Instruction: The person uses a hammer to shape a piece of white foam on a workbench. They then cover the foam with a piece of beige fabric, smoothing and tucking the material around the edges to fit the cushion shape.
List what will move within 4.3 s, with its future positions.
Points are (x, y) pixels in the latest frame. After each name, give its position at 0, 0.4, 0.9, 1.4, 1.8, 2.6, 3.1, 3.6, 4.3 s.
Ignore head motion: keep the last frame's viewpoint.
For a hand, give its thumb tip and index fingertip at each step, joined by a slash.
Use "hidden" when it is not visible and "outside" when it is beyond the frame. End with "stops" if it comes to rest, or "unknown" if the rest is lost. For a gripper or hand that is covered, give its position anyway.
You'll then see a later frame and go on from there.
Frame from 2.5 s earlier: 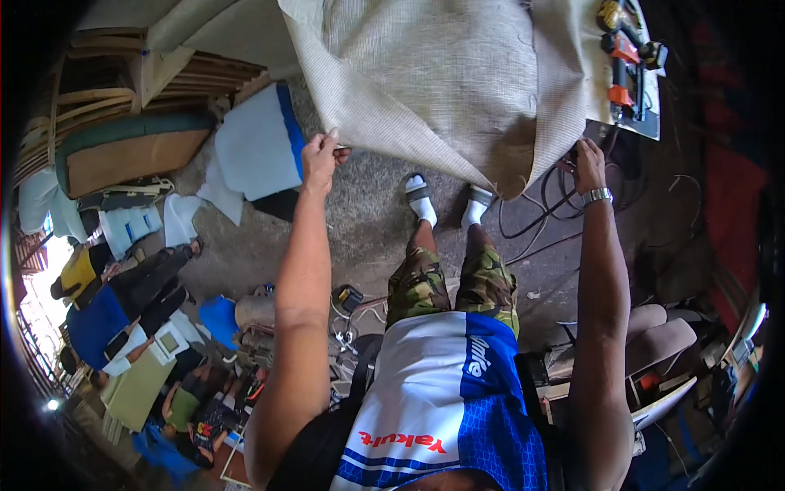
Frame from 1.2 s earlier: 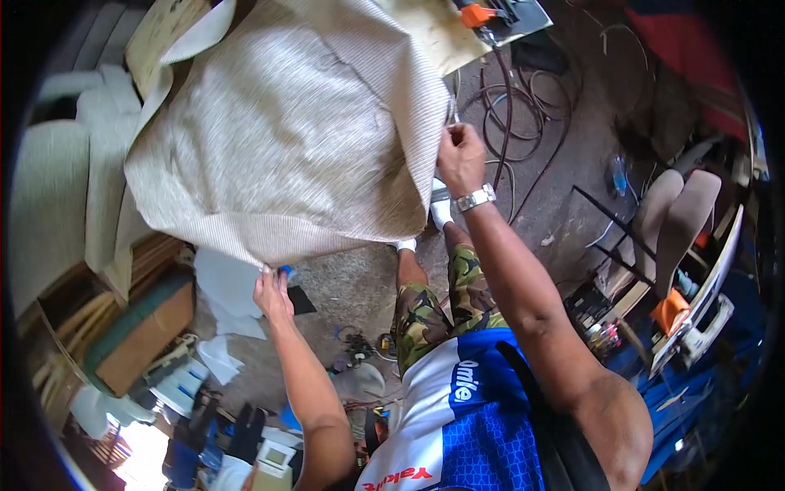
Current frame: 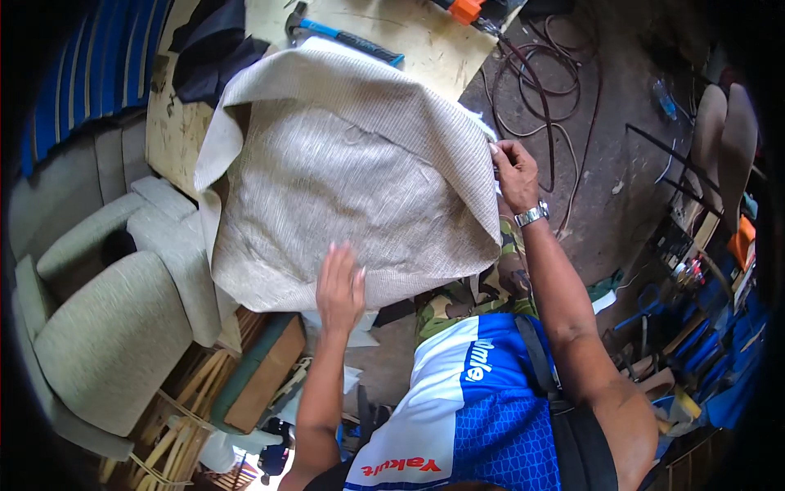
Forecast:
beige fabric cushion cover: (350, 184) (351, 175) (369, 171) (358, 174) (357, 178) (364, 169) (358, 176) (331, 187) (312, 229)
left hand: (363, 274)/(357, 258) (436, 203)/(444, 178) (447, 194)/(443, 162) (451, 206)/(450, 171) (465, 185)/(459, 145) (477, 173)/(467, 132) (478, 167)/(457, 125) (462, 150)/(455, 115) (403, 288)/(394, 281)
right hand: (491, 149)/(489, 150) (479, 160)/(478, 160) (492, 152)/(495, 152) (463, 201)/(463, 177) (485, 143)/(478, 148) (472, 131)/(467, 132) (455, 141)/(450, 147) (500, 120)/(493, 135) (527, 80)/(539, 79)

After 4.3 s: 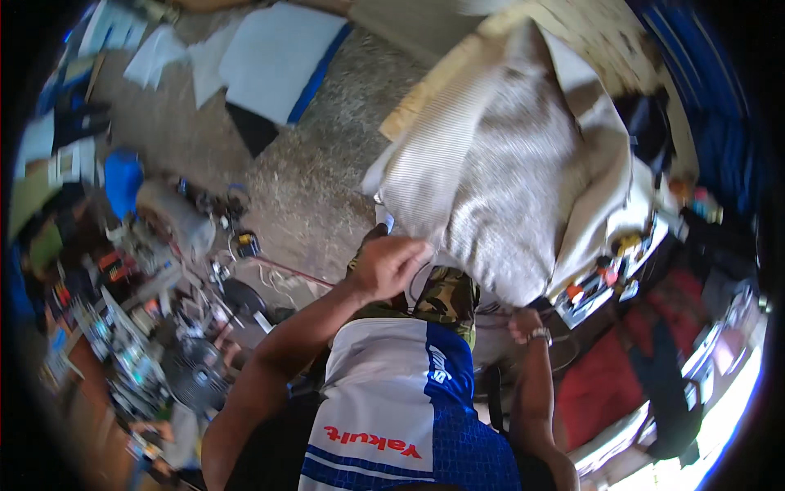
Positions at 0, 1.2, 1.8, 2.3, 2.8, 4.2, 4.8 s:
beige fabric cushion cover: (509, 172) (471, 181) (506, 169) (488, 152) (491, 163) stops
left hand: (420, 256)/(426, 244) (390, 180)/(394, 175) (404, 173)/(405, 170) (401, 164)/(405, 164) (395, 168)/(379, 164) (383, 150)/(390, 157) (373, 138)/(390, 148)
right hand: (512, 309)/(510, 316) (419, 158)/(411, 150) (477, 216)/(467, 210) (450, 192)/(440, 183) (454, 200)/(443, 188) (430, 169)/(406, 154) (483, 107)/(482, 89)

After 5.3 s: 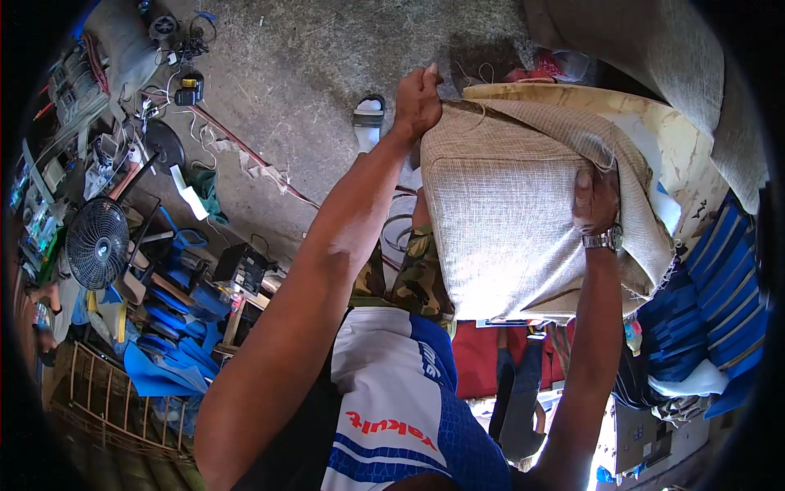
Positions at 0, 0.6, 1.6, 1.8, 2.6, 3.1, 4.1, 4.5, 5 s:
beige fabric cushion cover: (534, 209) (534, 204) (541, 225) (549, 256) (526, 234) (555, 263) (553, 257) (572, 280) (569, 281)
white and blue foam cushion: (644, 153) (644, 153) (644, 153) (647, 185) (644, 275) (637, 310) (621, 292) (627, 287) (633, 282)
left hand: (433, 67)/(437, 81) (401, 83)/(443, 107) (529, 188)/(569, 177) (527, 167)/(554, 154) (535, 153)/(568, 141) (532, 177)/(573, 167) (526, 284)/(545, 266) (530, 282)/(553, 277) (537, 290)/(567, 281)
right hand: (579, 177)/(587, 142) (583, 167)/(596, 136) (572, 140)/(584, 122) (585, 167)/(587, 154) (466, 282)/(494, 282) (475, 311)/(492, 302) (581, 313)/(580, 310) (563, 305)/(571, 309) (576, 289)/(576, 283)

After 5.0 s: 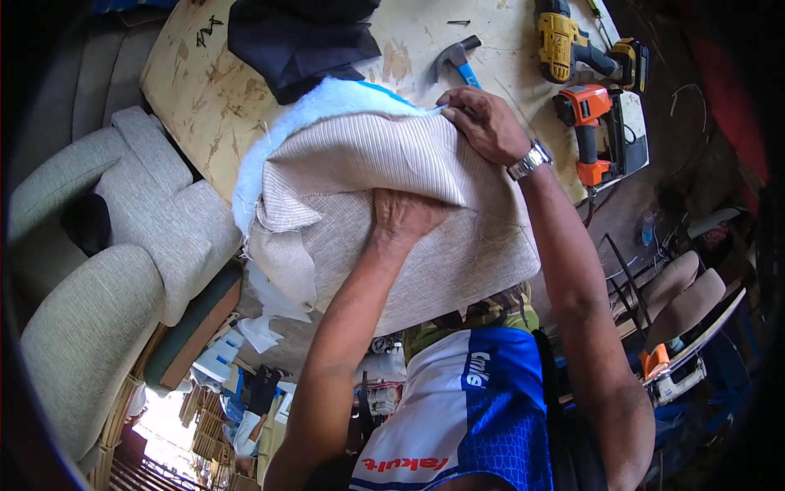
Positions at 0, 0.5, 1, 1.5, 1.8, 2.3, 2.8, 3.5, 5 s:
beige fabric cushion cover: (390, 221) (404, 212) (399, 215) (418, 208) (419, 205) (423, 205) (387, 231) (351, 271) (332, 291)
white and blue foam cushion: (325, 108) (356, 96) (342, 96) (295, 129) (293, 130) (290, 135) (269, 175) (265, 199) (246, 242)
blue-handled claw hammer: (467, 74) (476, 96) (498, 42) (498, 42) (498, 42) (498, 42) (498, 42) hidden hidden
left hand: (461, 197)/(441, 143) (457, 192)/(439, 144) (453, 187)/(438, 137) (460, 144)/(431, 110) (467, 147)/(433, 100) (469, 106)/(447, 101) (486, 200)/(478, 178) (272, 229)/(295, 214) (322, 294)/(326, 283)
right hand: (448, 112)/(446, 105) (507, 149)/(517, 130) (482, 186)/(490, 147) (466, 106)/(457, 92) (458, 88)/(458, 85) (462, 76)/(468, 67) (476, 161)/(488, 114) (307, 254)/(292, 253) (287, 252)/(277, 249)

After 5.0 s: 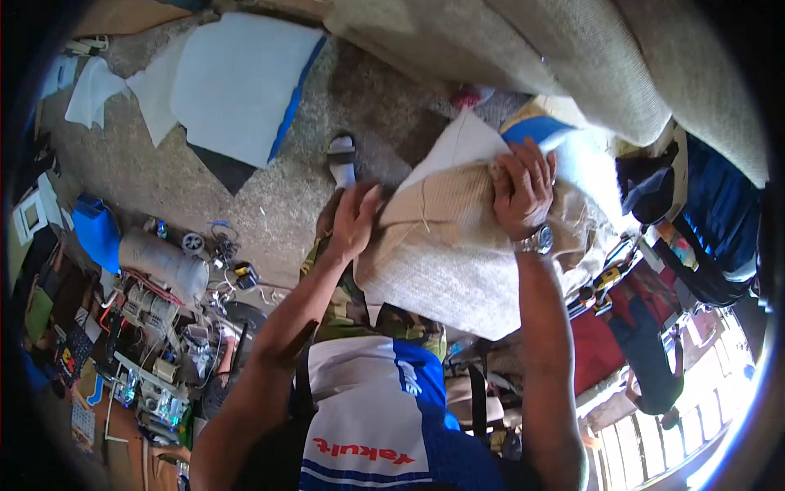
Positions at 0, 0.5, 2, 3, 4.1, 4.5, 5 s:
beige fabric cushion cover: (478, 245) (487, 240) (500, 225) (488, 206) (477, 209) stops
white and blue foam cushion: (558, 147) (580, 156) (566, 146) (573, 134) stops
left hand: (376, 196)/(373, 183) (465, 158)/(463, 144) (444, 221)/(459, 205) (471, 77)/(462, 82) (460, 97)/(456, 90) (470, 100)/(462, 95) (465, 99)/(455, 95)
right hand: (498, 168)/(504, 156) (501, 151)/(498, 146) (458, 197)/(468, 167) (508, 138)/(501, 117) (497, 130)/(493, 101) (495, 131)/(493, 101) (469, 143)/(482, 115)

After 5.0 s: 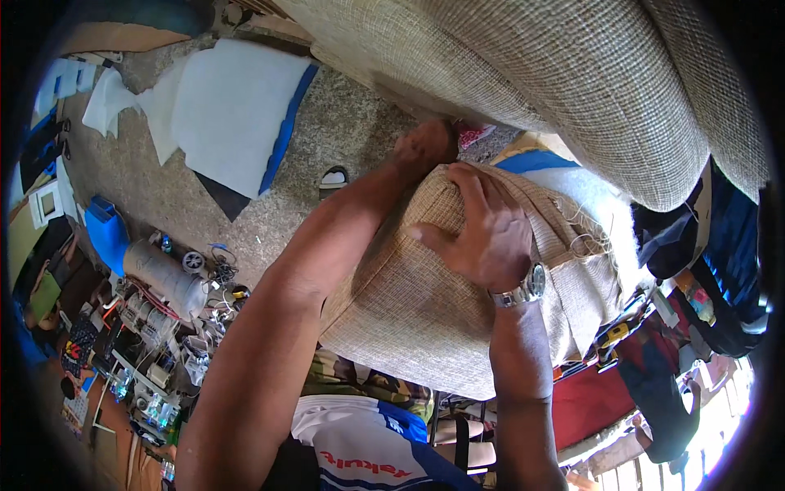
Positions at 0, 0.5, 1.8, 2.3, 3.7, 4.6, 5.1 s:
beige fabric cushion cover: (460, 276) (450, 285) (465, 281) (500, 291) (492, 337) (454, 279) (404, 271)
white and blue foam cushion: (583, 190) (575, 179) (593, 180) (608, 199) (589, 300) (599, 205) (538, 243)
left hand: (456, 137)/(448, 132) (372, 192)/(385, 204) (337, 247)/(358, 261) (372, 311)/(388, 270) (434, 405)/(459, 384) (287, 206)/(275, 152) (328, 180)/(314, 162)
right hand: (437, 203)/(457, 167) (454, 165)/(464, 161) (421, 238)/(422, 209) (427, 316)/(461, 295) (445, 334)/(444, 328) (471, 350)/(449, 332) (342, 358)/(342, 348)

